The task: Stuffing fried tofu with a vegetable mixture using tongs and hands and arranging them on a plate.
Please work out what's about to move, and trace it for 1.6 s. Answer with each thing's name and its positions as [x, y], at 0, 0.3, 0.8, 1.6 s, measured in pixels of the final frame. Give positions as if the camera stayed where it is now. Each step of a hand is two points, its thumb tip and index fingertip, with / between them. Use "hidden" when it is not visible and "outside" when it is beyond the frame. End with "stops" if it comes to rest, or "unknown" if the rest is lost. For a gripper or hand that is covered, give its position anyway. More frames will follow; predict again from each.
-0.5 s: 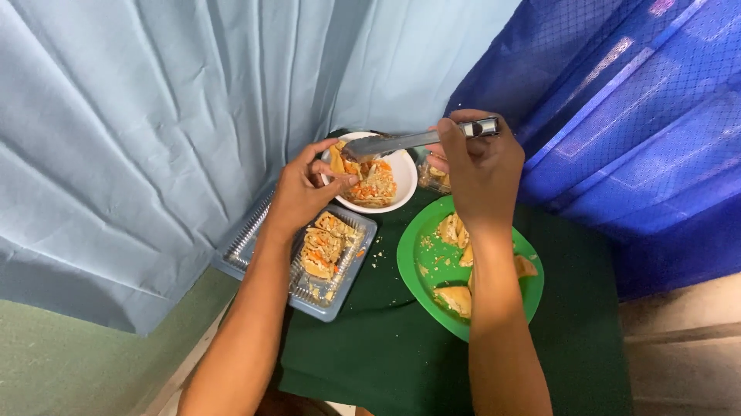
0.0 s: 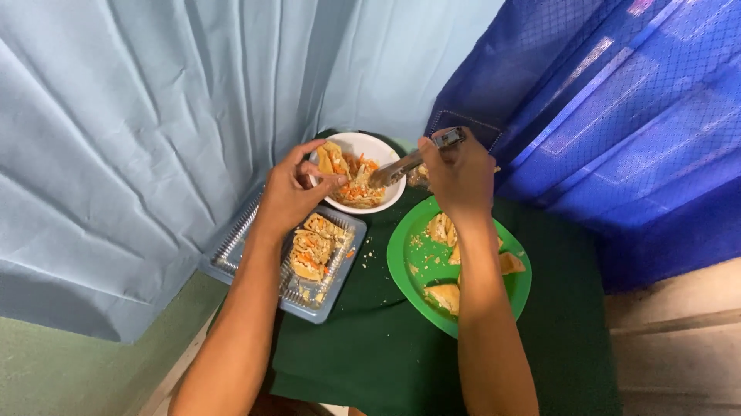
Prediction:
metal tongs: [415, 158] [414, 160] [400, 140] [418, 156]
right hand: [420, 143]/[431, 147] [416, 147]/[427, 156] [423, 125]/[432, 125] [421, 141]/[435, 145]

